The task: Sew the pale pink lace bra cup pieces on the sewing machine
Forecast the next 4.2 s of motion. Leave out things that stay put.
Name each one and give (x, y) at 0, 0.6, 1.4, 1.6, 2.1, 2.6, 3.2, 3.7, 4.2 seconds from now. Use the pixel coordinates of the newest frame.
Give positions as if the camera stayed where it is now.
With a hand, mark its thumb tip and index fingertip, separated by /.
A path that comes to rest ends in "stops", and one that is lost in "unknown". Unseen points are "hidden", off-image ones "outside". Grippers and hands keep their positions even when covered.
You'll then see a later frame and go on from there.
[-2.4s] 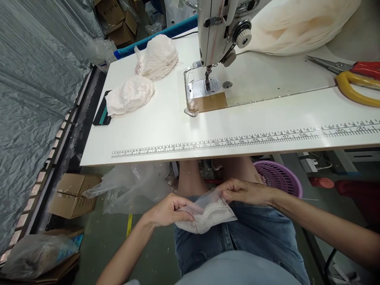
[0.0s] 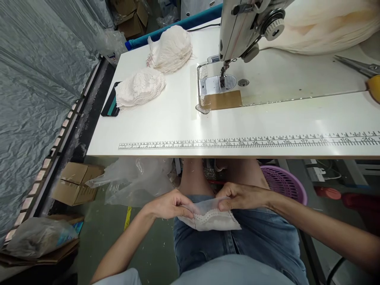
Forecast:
pale pink lace bra cup piece: (210, 216) (209, 216) (212, 218) (215, 217) (213, 216) (217, 216) (214, 215) (217, 208) (218, 210)
left hand: (197, 218)/(201, 214) (198, 219)/(204, 213) (206, 220)/(212, 214) (206, 215)/(211, 212) (206, 213)/(208, 210) (211, 220)/(214, 215) (215, 214)/(216, 212) (208, 216)/(211, 208) (212, 221)/(217, 207)
right hand: (220, 209)/(218, 219) (219, 212)/(213, 213) (220, 216)/(219, 220) (222, 214)/(223, 219) (222, 217)/(220, 219) (222, 213)/(222, 219) (223, 220)/(220, 218) (227, 213)/(225, 215) (226, 215)/(224, 217)

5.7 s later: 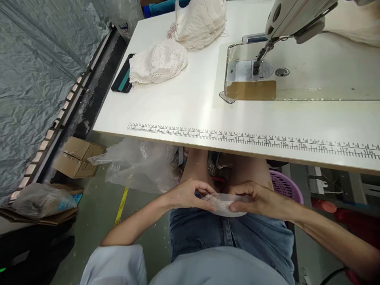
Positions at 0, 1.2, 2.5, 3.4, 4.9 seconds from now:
pale pink lace bra cup piece: (223, 205) (223, 206) (225, 206) (225, 203) (228, 212)
left hand: (219, 212)/(222, 200) (226, 209)/(223, 207) (222, 209)/(220, 206) (218, 201)/(220, 202) (230, 209)/(227, 210)

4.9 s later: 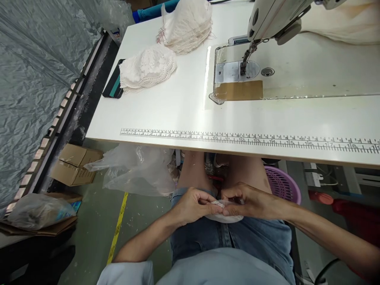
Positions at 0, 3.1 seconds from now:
left hand: (225, 209)/(223, 210) (226, 217)/(224, 215)

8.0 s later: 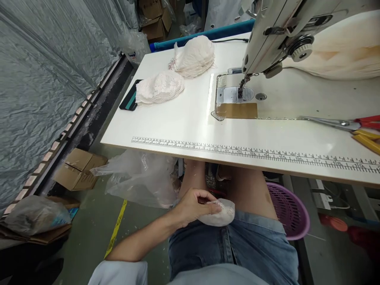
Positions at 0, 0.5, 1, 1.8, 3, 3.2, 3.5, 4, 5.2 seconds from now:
pale pink lace bra cup piece: (220, 213) (220, 196) (222, 208) (219, 208) (221, 211) (221, 211) (222, 212) stops
left hand: (227, 210)/(221, 207) (223, 189)/(217, 191) (221, 209)/(218, 192) (224, 214)/(219, 211) (224, 218)/(221, 214) (225, 218)/(220, 214) (224, 225)/(216, 219) (219, 223)/(219, 217) (211, 218)/(215, 209)

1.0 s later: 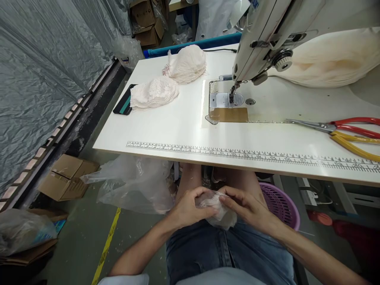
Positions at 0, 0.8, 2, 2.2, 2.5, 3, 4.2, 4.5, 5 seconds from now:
left hand: (219, 211)/(214, 194) (221, 216)/(216, 214) (221, 220)/(218, 217) (222, 220)/(218, 216) (222, 227)/(213, 221) (217, 226)/(216, 220) (209, 222)/(212, 212) (208, 223)/(212, 212) (206, 224)/(211, 214)
right hand: (220, 198)/(217, 205) (219, 209)/(223, 216) (221, 215)/(224, 216) (220, 215)/(222, 215) (223, 213)/(226, 214) (229, 211)/(233, 211) (229, 214)/(229, 215) stops

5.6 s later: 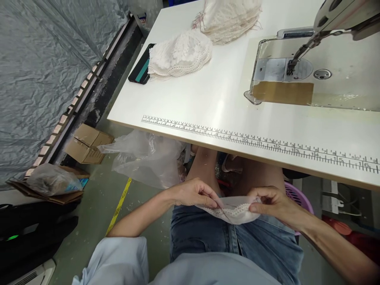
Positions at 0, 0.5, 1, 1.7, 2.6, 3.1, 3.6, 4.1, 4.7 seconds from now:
pale pink lace bra cup piece: (234, 211) (237, 212) (237, 211) (235, 213) (239, 215) (236, 215) (238, 215) (238, 214) (242, 218)
left hand: (220, 208)/(225, 208) (227, 221)/(230, 212) (241, 218)/(228, 213) (237, 221)/(228, 212) (242, 224)/(236, 212) (242, 217)/(233, 211) (245, 217)/(236, 212) (245, 222)/(242, 208) (253, 218)/(246, 214)
right hand: (248, 210)/(247, 209) (241, 214)/(238, 215) (239, 210)/(235, 212) (238, 215)/(237, 218) (245, 218)/(240, 220) (242, 217)/(247, 221) (244, 215)/(241, 219) (243, 213)/(241, 218) (250, 220)/(248, 219)

